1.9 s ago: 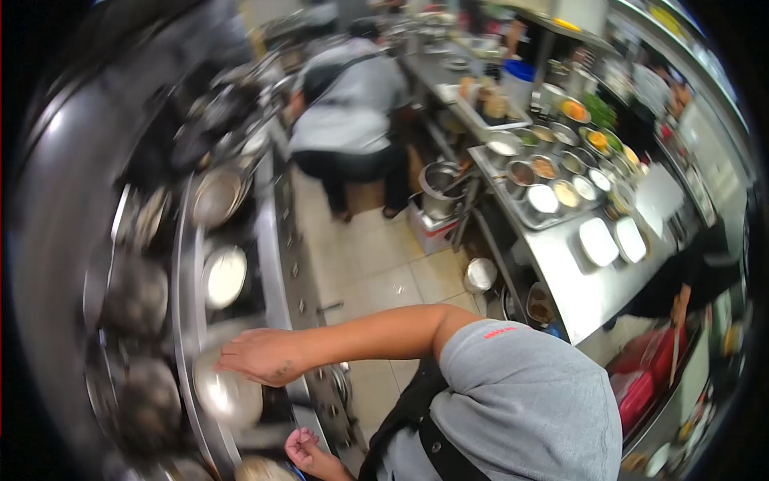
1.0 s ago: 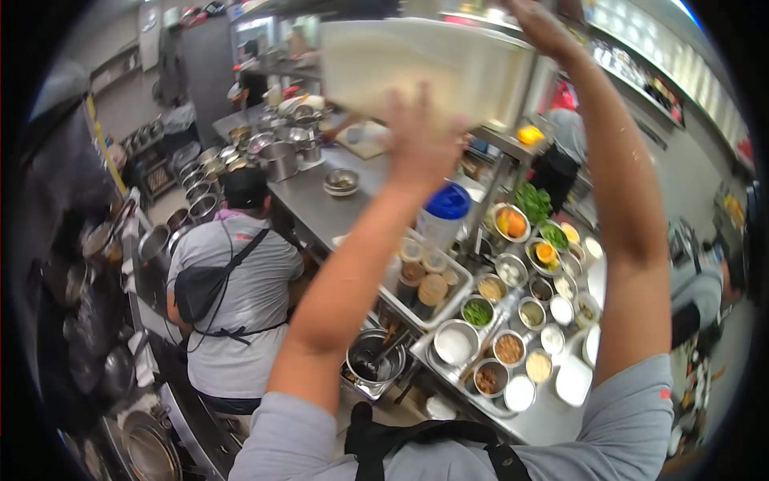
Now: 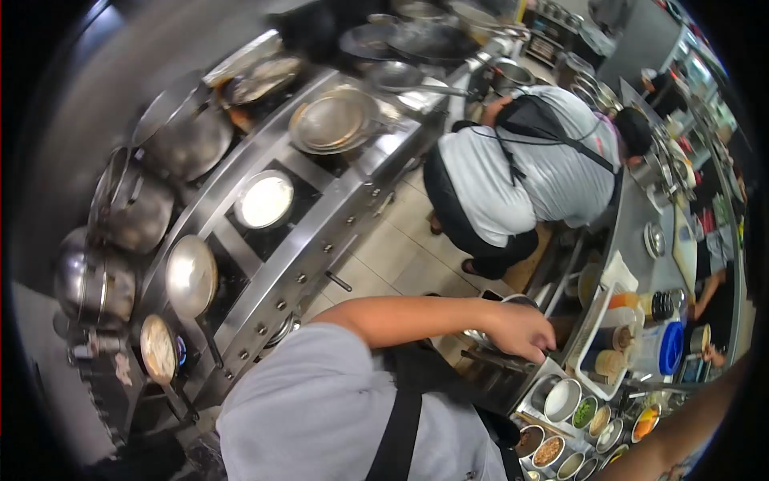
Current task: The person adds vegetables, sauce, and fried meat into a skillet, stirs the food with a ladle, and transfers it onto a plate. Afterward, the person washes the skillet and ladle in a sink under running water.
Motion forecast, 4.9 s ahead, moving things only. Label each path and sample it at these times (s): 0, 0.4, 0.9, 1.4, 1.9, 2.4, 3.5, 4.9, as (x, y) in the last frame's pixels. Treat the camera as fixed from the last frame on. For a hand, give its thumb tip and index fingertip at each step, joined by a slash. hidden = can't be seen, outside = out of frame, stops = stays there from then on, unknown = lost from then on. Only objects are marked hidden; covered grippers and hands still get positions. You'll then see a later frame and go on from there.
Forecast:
long-handled wire mesh strainer: (330, 120) (330, 120) (327, 62) (251, 64) (251, 75) (262, 63) (263, 44) (267, 75)
left hand: (536, 361)/(548, 344) (343, 274)/(347, 269) (283, 242)/(289, 239) (261, 235)/(264, 237) (286, 218)/(286, 225) (271, 237)/(272, 244) (265, 261)/(267, 263) (268, 248)/(270, 254)

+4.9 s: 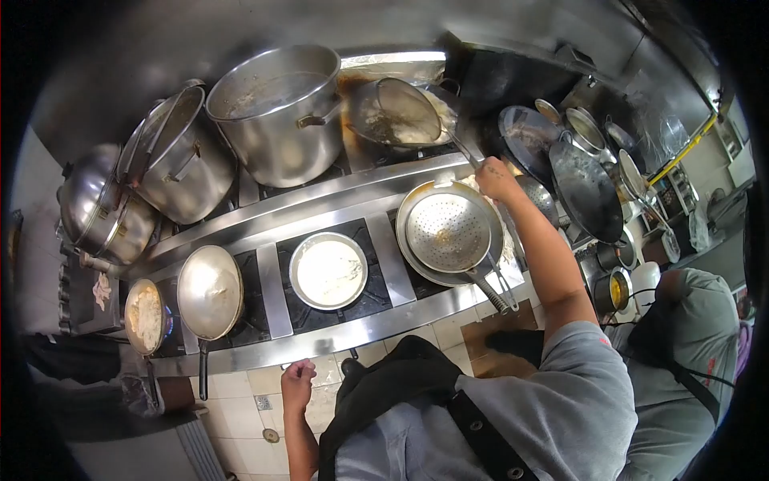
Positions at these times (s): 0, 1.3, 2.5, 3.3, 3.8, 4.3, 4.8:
long-handled wire mesh strainer: (408, 111) (442, 65) (413, 95) (421, 70) (410, 101) (417, 95) (418, 71)
left hand: (310, 362)/(308, 361) (316, 373)/(314, 372) (322, 369)/(318, 368) (311, 364)/(309, 363) (317, 365)/(314, 363) (326, 374)/(323, 373) (329, 381)/(326, 380)
right hand: (479, 183)/(484, 182) (496, 144)/(495, 153) (474, 155)/(471, 161) (488, 153)/(488, 166) (483, 174)/(484, 184) (492, 165)/(496, 177) (494, 170)/(495, 177)

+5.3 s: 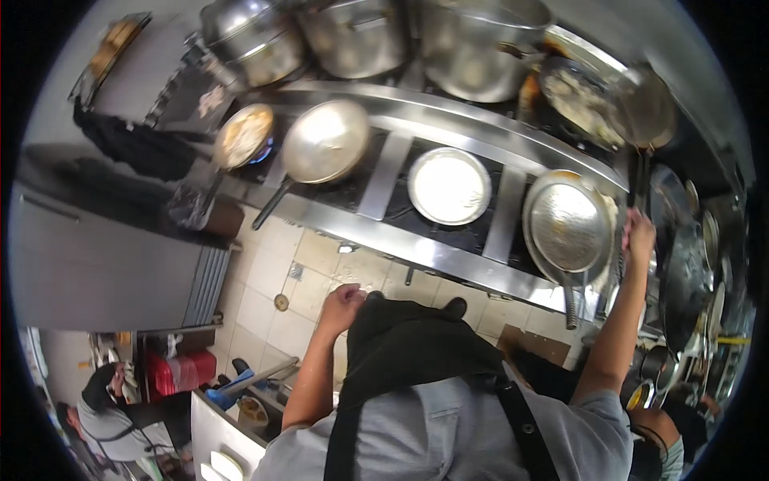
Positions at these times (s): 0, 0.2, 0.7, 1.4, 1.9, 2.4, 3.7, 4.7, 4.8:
long-handled wire mesh strainer: (642, 107) (653, 175) (569, 214) (568, 223) stops
left hand: (360, 290)/(354, 285) (304, 279)/(306, 277) (234, 223)/(238, 224) (254, 212)/(267, 213) (252, 374)/(260, 372) outside outside (288, 475)/(297, 471) (287, 470)/(296, 466)
right hand: (636, 205)/(627, 211) (593, 268)/(585, 270) (532, 305)/(521, 312) (272, 303)/(286, 302) (210, 460)/(218, 465) outside outside outside outside

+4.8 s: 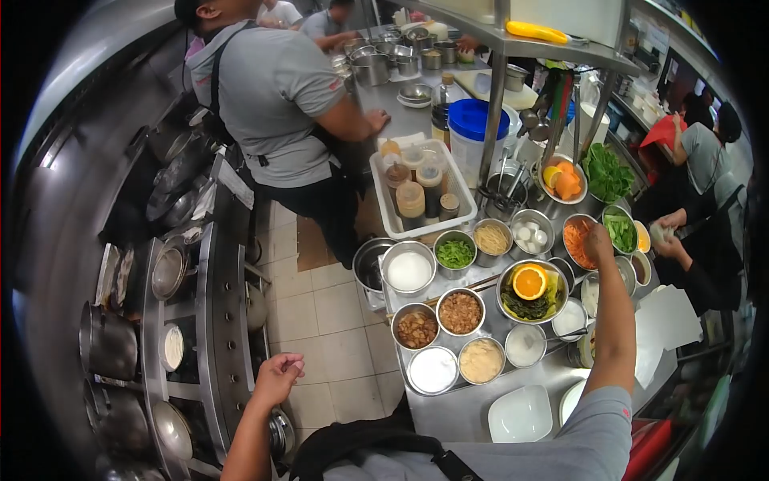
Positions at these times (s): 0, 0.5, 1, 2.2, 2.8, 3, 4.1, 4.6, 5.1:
handful of shredded carrots: (584, 243) (641, 203) (307, 352) outside stops
steel bowl of orange chunks: (562, 180) (562, 180) (562, 180) (562, 180) (562, 180) (563, 180) (594, 232) stops
left hand: (301, 360)/(301, 355) (271, 391)/(274, 387) outside outside (278, 381)/(283, 378) (289, 359)/(293, 362) (301, 342)/(297, 339) (301, 357)/(299, 355) (302, 359)/(297, 356)
right hand: (586, 229)/(586, 222) (636, 186)/(626, 182) (260, 348)/(257, 332) outside (590, 206)/(590, 214) (576, 198)/(575, 201) (549, 174)/(561, 164) (541, 175)/(549, 158) (537, 178)/(546, 157)

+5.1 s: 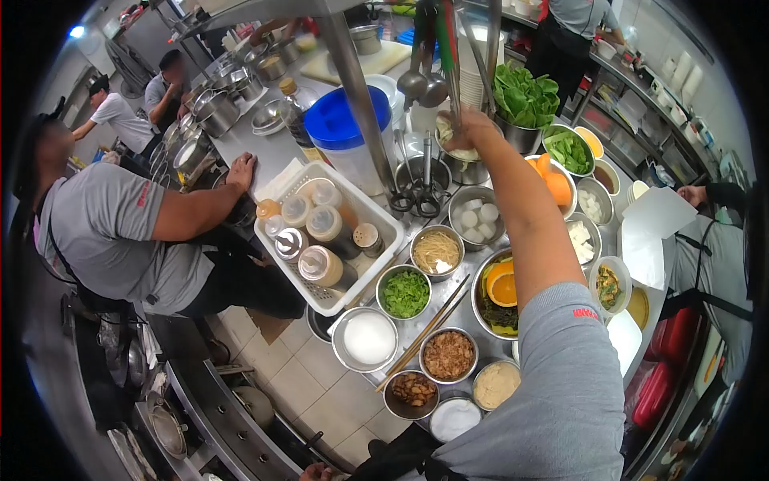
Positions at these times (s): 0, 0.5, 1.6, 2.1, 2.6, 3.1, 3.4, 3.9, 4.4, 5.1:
handful of chopped cabbage: (457, 135) (464, 143) (480, 120) (510, 107) (550, 72) (200, 460) outside outside stops
left hand: (330, 469)/(323, 465) (329, 472)/(325, 468) (327, 472)/(325, 467) (326, 472)/(324, 468) (329, 477)/(325, 473) outside outside outside outside outside
right hand: (450, 144)/(449, 114) (457, 139)/(456, 120) (482, 117)/(490, 99) (505, 96)/(514, 88) (545, 54)/(535, 53) (198, 476)/(188, 450) unknown

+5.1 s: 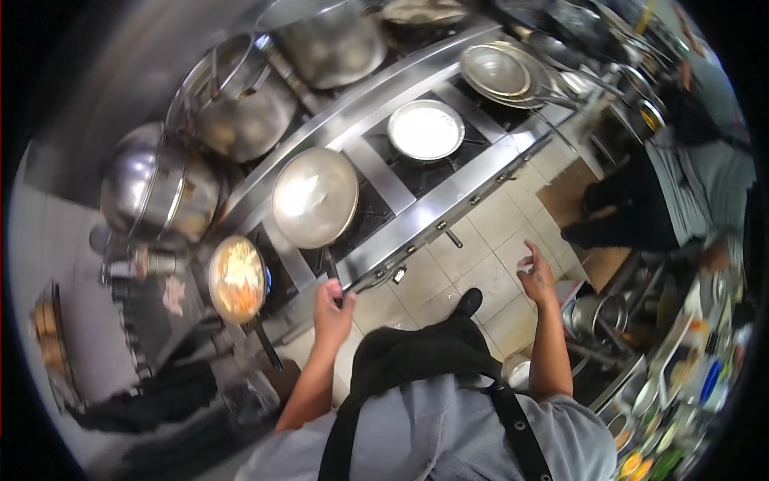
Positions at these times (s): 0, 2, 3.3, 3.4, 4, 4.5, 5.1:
translucent round plastic tub: (696, 383) (696, 383) hidden hidden (597, 408) (506, 464) (421, 470)
round blue plastic lid: (710, 381) (710, 381) hidden hidden (610, 467) outside outside

